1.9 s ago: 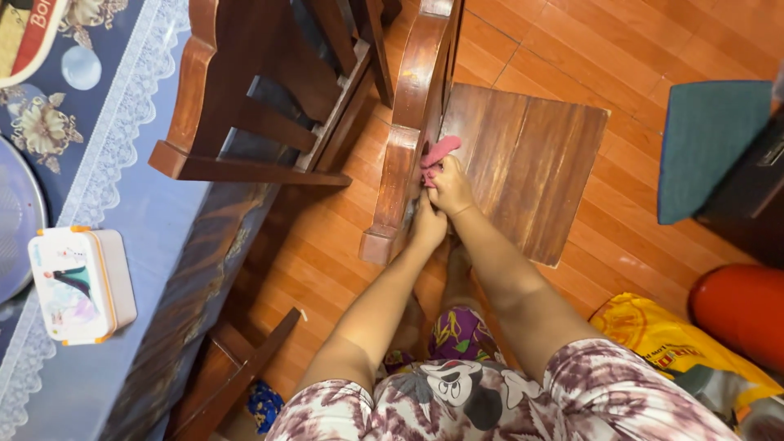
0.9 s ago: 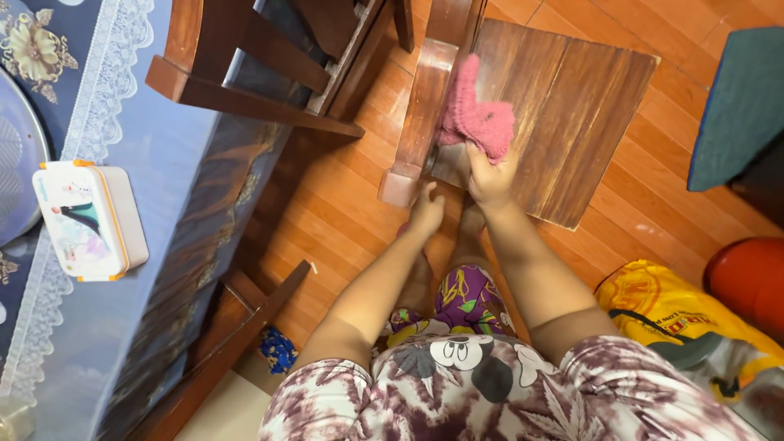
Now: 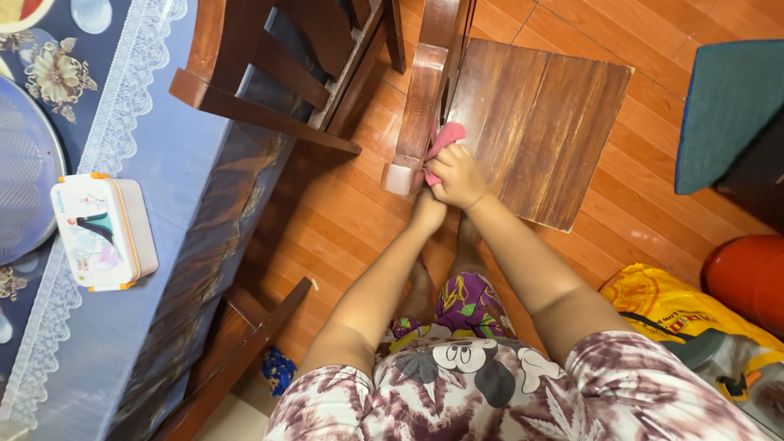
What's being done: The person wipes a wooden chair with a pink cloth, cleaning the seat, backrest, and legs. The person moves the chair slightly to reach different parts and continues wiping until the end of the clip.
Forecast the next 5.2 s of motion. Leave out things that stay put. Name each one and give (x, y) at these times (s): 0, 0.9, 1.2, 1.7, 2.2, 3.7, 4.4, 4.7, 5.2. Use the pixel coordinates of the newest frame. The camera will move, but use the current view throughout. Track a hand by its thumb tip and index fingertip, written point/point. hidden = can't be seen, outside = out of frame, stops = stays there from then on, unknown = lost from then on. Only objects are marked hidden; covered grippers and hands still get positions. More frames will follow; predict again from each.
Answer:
pink cloth: (443, 146) (449, 171) (432, 191) (479, 160) (459, 195) (531, 104) (542, 119) (555, 60) (558, 53)
left hand: (449, 187)/(447, 179) (428, 190)/(428, 185) (434, 186)/(438, 175) (426, 194)/(430, 184) (451, 217)/(447, 209) (536, 153)/(526, 139) (557, 160)/(546, 125) (556, 162)/(538, 125) (558, 162)/(545, 128)
right hand: (433, 178)/(427, 165) (446, 175)/(445, 169) (436, 196)/(445, 169) (486, 159)/(480, 151) (473, 187)/(462, 179) (509, 134)/(509, 114) (519, 150)/(520, 119) (530, 86)/(540, 58) (532, 73)/(540, 50)

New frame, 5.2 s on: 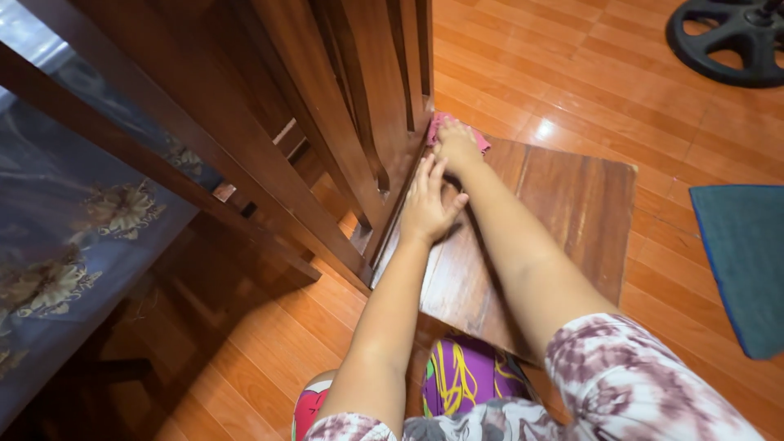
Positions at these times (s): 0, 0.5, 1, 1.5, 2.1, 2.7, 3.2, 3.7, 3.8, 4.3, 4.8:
pink cloth: (456, 132) (610, 151) (604, 142) (553, 176) (588, 185) (592, 194) (539, 254) (500, 170) (469, 212) (468, 176) (537, 195)
left hand: (466, 198)/(443, 161) (481, 169)/(468, 153) (518, 180)/(497, 153) (503, 187)/(493, 166) (522, 218)/(518, 184) (526, 205)/(510, 180) (494, 254)/(483, 218) (476, 217)/(462, 189) (452, 203)/(439, 181) (452, 229)/(429, 199) (453, 249)/(442, 223)
right hand: (436, 150)/(440, 133) (542, 165)/(532, 153) (597, 160)/(598, 151) (551, 199)/(541, 194) (580, 195)/(582, 178) (590, 205)/(584, 192) (507, 272)/(510, 241) (481, 186)/(474, 172) (437, 226)/(440, 211) (453, 182)/(447, 178) (512, 188)/(520, 170)

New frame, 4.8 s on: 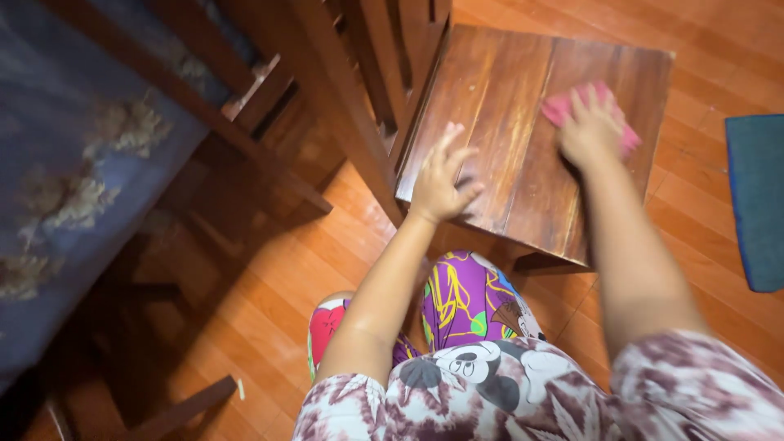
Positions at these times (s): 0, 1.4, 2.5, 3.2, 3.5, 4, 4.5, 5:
pink cloth: (589, 118) (458, 212) (576, 168) (569, 106) (499, 205) (484, 101) (463, 91) (588, 87)
left hand: (486, 184)/(474, 152) (437, 184)/(441, 165) (472, 222)/(458, 194) (478, 184)/(465, 148) (483, 141)/(470, 110) (492, 148)/(464, 104) (484, 142)/(459, 99) (495, 142)/(464, 110)
right hand: (559, 108)/(573, 85) (430, 229)/(433, 196) (573, 171)/(586, 150) (546, 100)/(555, 84) (472, 220)/(465, 195) (461, 104)/(462, 89) (436, 103)/(437, 68) (570, 96)/(569, 71)

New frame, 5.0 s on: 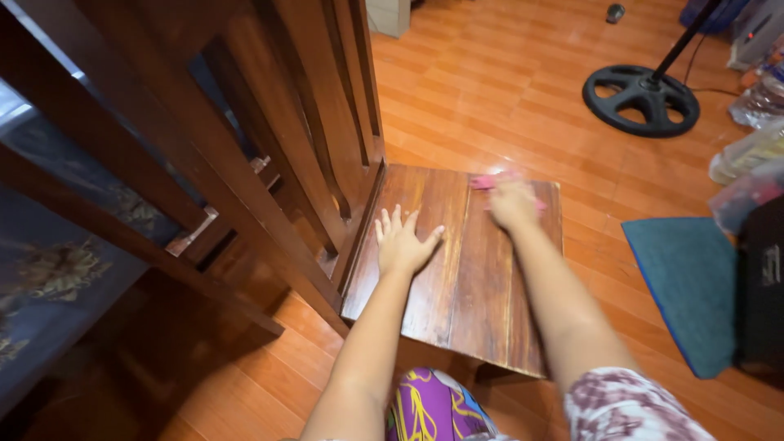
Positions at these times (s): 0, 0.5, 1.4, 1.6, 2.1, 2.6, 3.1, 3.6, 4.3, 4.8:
pink cloth: (505, 187) (449, 203) (528, 270) (474, 322) (469, 320) (411, 324) (406, 259) (400, 241) (386, 267) (508, 362)
left hand: (443, 230)/(414, 210) (444, 232)/(424, 207) (394, 281)/(389, 264) (392, 281)/(388, 267) (393, 300)/(393, 289) (380, 300)/(376, 274) (396, 305)/(381, 274) (392, 304)/(373, 273) (358, 294)/(354, 263) (374, 347)/(371, 320)
right hand: (494, 194)/(488, 178) (439, 211)/(441, 209) (521, 283)/(523, 263) (460, 342)/(446, 320) (459, 342)/(450, 318) (381, 336)/(379, 317) (393, 270)/(392, 259) (388, 251)/(388, 232) (366, 283)/(367, 260) (485, 376)/(482, 347)

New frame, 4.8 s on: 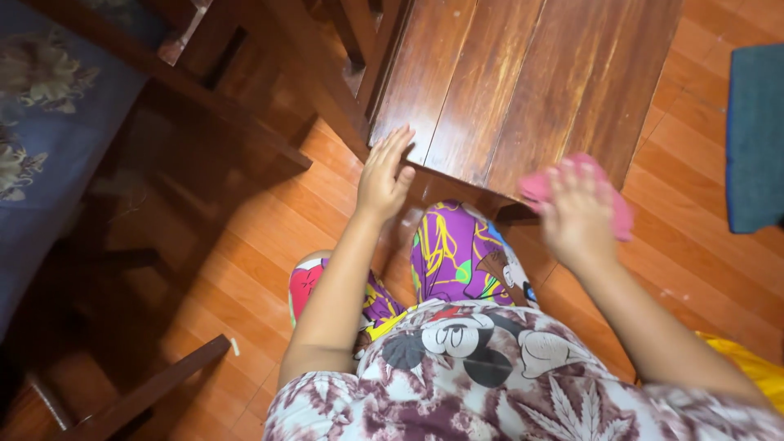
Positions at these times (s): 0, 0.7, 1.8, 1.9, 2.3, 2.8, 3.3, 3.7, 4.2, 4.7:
pink cloth: (576, 195) (585, 139) (583, 153) (587, 127) (536, 11) outside (585, 154) (481, 113) (484, 134) (311, 73)
left hand: (414, 167)/(411, 131) (448, 178)/(417, 141) (550, 122)/(535, 88) (538, 109)/(532, 96) (529, 50)/(514, 19) (554, 66)/(514, 2) (512, 25)/(504, 5) (444, 111)/(444, 111) (388, 148)/(381, 123) (334, 169)/(340, 153)
right hand: (540, 206)/(547, 174) (566, 154)/(583, 118) (552, 163)/(555, 125) (566, 144)/(559, 114) (495, 40)/(505, 3) outside (547, 176)/(551, 127) (443, 136)/(440, 98) (474, 161)/(442, 122) (317, 133)/(273, 105)

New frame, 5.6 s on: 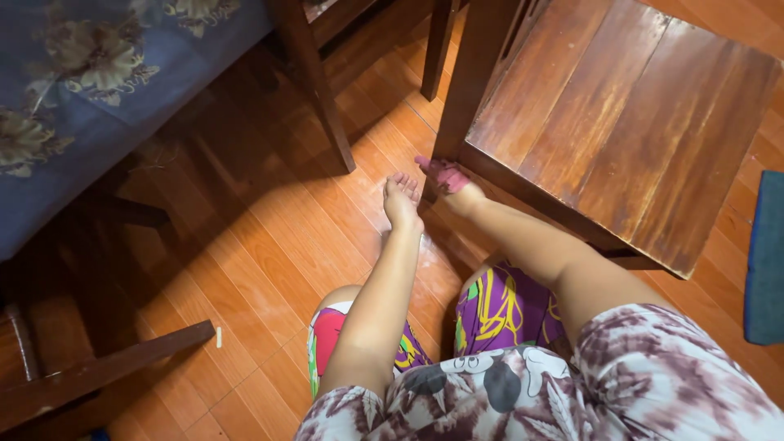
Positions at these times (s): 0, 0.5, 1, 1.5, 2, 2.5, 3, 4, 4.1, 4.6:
pink cloth: (443, 175) (442, 160) (439, 179) (442, 178) (437, 173) (471, 171) (586, 277) (641, 267) (635, 264) (629, 279)
left hand: (390, 179)/(400, 174) (396, 184)/(408, 180) (425, 171)/(441, 175) (478, 181)/(489, 181) (471, 179)/(483, 197) (509, 173)/(522, 165) (587, 263)/(593, 280) (631, 255)/(641, 227) (633, 253)/(644, 225) (647, 263)/(653, 226)
right hand: (436, 165)/(421, 150) (444, 171)/(429, 153) (491, 185)/(487, 184) (519, 186)/(505, 162) (561, 200)/(554, 169) (569, 201)/(567, 167) (637, 191)/(601, 181) (645, 267)/(643, 254) (630, 271)/(626, 256) (609, 279)/(589, 258)

